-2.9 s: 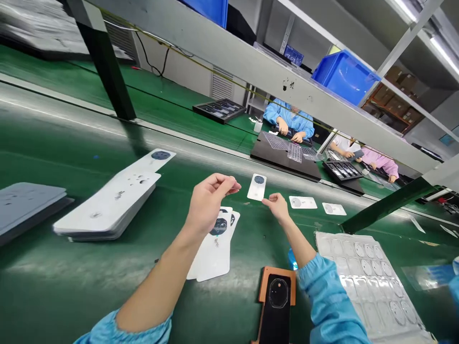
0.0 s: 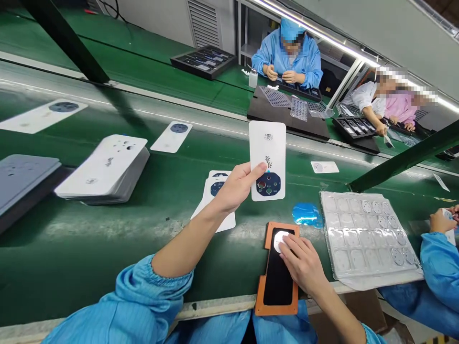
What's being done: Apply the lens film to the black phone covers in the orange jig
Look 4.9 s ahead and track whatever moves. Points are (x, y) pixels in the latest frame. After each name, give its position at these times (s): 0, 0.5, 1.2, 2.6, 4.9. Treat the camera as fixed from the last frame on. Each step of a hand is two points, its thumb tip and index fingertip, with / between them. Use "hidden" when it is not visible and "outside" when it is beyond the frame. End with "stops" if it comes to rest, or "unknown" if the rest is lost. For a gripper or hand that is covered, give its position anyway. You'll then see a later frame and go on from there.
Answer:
white phone back cover with grey inner side: (268, 161) (294, 194) (307, 205) (275, 196) (298, 271)
left hand: (268, 163)/(275, 166) (299, 201)/(300, 205) (302, 214)/(312, 204) (278, 212)/(282, 200) (270, 250)/(283, 234)
right hand: (285, 254)/(277, 247) (309, 210)/(306, 209) (315, 209)/(310, 206) (328, 219)/(330, 222) (299, 267)/(291, 255)

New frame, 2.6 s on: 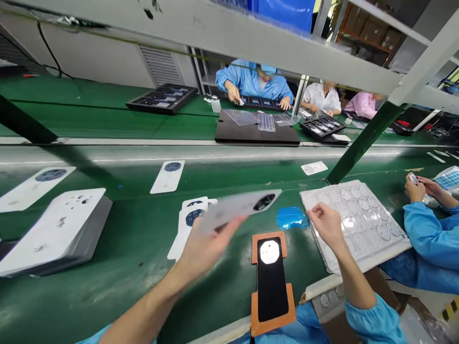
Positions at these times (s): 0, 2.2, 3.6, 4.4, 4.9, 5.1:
white phone back cover with grey inner side: (237, 208) (269, 253) (241, 220) (231, 237) (294, 198) (289, 211)
left hand: (245, 223)/(250, 210) (256, 262)/(267, 243) (259, 217)/(261, 219) (276, 231)/(274, 227) (265, 208)/(266, 209) (265, 213)/(266, 217)
right hand: (307, 215)/(310, 218) (286, 270)/(277, 261) (274, 220)/(270, 221) (278, 226)/(273, 225) (274, 214)/(277, 207) (275, 216)/(277, 213)

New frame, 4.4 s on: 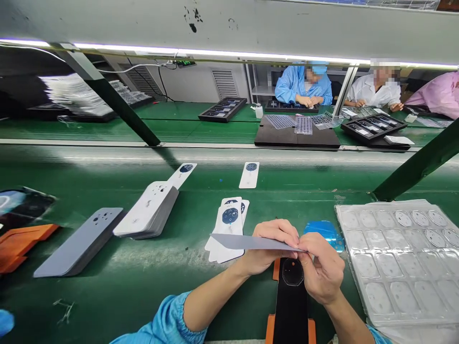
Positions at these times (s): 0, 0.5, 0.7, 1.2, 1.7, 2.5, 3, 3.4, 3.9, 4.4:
white phone back cover with grey inner side: (257, 243) (327, 211) (320, 226) (335, 158) (326, 176) stops
white phone back cover with grey inner side: (249, 175) (249, 175) (249, 175) (249, 175) (255, 174) (257, 200) (266, 180) (254, 178) (238, 176) (248, 181)
round white lens film: hidden hidden hidden hidden hidden hidden outside outside (290, 269) (291, 269)
left hand: (300, 259)/(298, 252) (289, 225)/(291, 226) (289, 233)/(289, 238) (239, 186)/(242, 181) (185, 173)/(191, 177) (252, 202)/(258, 195) (272, 194)/(269, 189) unknown
right hand: (303, 250)/(296, 251) (301, 232)/(305, 224) (301, 235)/(304, 232) (295, 179)/(298, 184) (248, 183)/(268, 169) (277, 201)/(278, 203) outside outside (300, 282)/(289, 277) (290, 286)/(292, 283)

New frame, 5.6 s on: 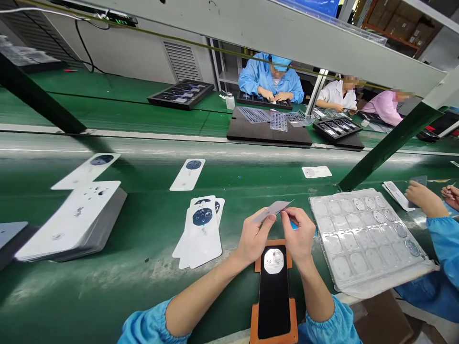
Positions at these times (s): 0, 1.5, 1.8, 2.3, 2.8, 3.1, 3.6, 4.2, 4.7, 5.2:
white phone back cover with grey inner side: (273, 210) (277, 294) (279, 290) (276, 293) (276, 290) (277, 291) (276, 289) (279, 291) (277, 290) (277, 294)
left hand: (274, 215)/(282, 211) (260, 286)/(280, 268) (263, 287)/(279, 273) (262, 293)/(271, 267) (266, 270)/(276, 254) (282, 248)/(275, 248) (285, 248)/(277, 245) (285, 255)/(277, 246) (288, 261)/(280, 249) (287, 260)/(281, 248)
right hand: (286, 213)/(282, 213) (303, 262)/(296, 254) (293, 282)/(279, 271) (291, 284)/(277, 263) (285, 297)/(276, 263) (286, 298)/(277, 263) (289, 304)/(281, 264) (294, 309)/(282, 273) (294, 314)/(282, 276) (293, 313)/(282, 276)

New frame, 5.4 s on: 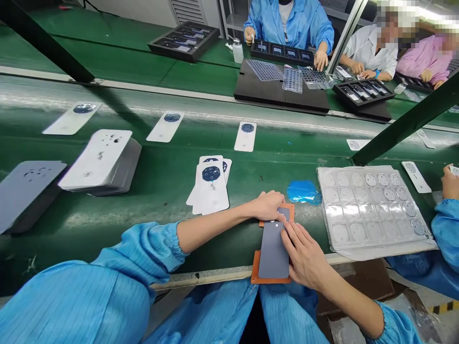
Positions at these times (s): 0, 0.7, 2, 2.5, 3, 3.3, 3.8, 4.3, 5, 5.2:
white phone back cover with grey inner side: (275, 245) (276, 246) (294, 191) (306, 206) (305, 209) (304, 208) (312, 201) (331, 216) (316, 179) (351, 122)
left hand: (286, 220)/(283, 209) (283, 221)/(281, 213) (287, 214)/(286, 210) (294, 218)/(296, 204) (289, 221)/(295, 205) (290, 221)/(295, 201) (309, 208)/(308, 198) (308, 220)/(307, 218) (286, 180)/(285, 177) (291, 202)/(284, 198)
right hand: (287, 260)/(281, 232) (289, 260)/(281, 231) (292, 215)/(291, 211) (294, 218)/(295, 216) (295, 217)/(299, 221) (295, 218)/(300, 220) (309, 218)/(302, 216) (303, 220)/(302, 217) (300, 188)/(301, 190) (321, 135)/(323, 144)

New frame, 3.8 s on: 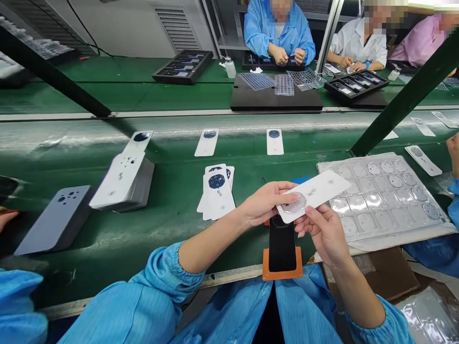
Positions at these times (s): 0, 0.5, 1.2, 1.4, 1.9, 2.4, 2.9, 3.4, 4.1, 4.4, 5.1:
white phone back cover with grey inner side: (313, 195) (333, 207) (315, 174) (343, 113) (327, 135) stops
white phone back cover with grey inner side: (275, 141) (275, 141) (275, 141) (275, 141) (281, 137) (282, 140) (348, 201) (342, 209) (272, 163) (256, 152) (237, 141)
round white lens film: hidden hidden hidden hidden hidden hidden hidden hidden hidden (409, 192) (266, 203)
left hand: (304, 198)/(305, 190) (303, 209)/(302, 207) (282, 176)/(282, 174) (292, 198)/(286, 195) (290, 198)/(268, 201) (289, 196)/(282, 199) (288, 198)/(278, 211) (295, 178)/(289, 186) (280, 174)/(276, 171) (264, 162)/(264, 161) (242, 145)/(253, 155)
right hand: (305, 207)/(300, 208) (301, 211)/(301, 209) (298, 183)/(300, 185) (312, 130)/(316, 138) (276, 149)/(292, 136) (295, 143)/(300, 143) (375, 205)/(377, 197) (368, 213)/(364, 204) (441, 204)/(447, 209) (390, 191)/(395, 190) (276, 202)/(268, 198)

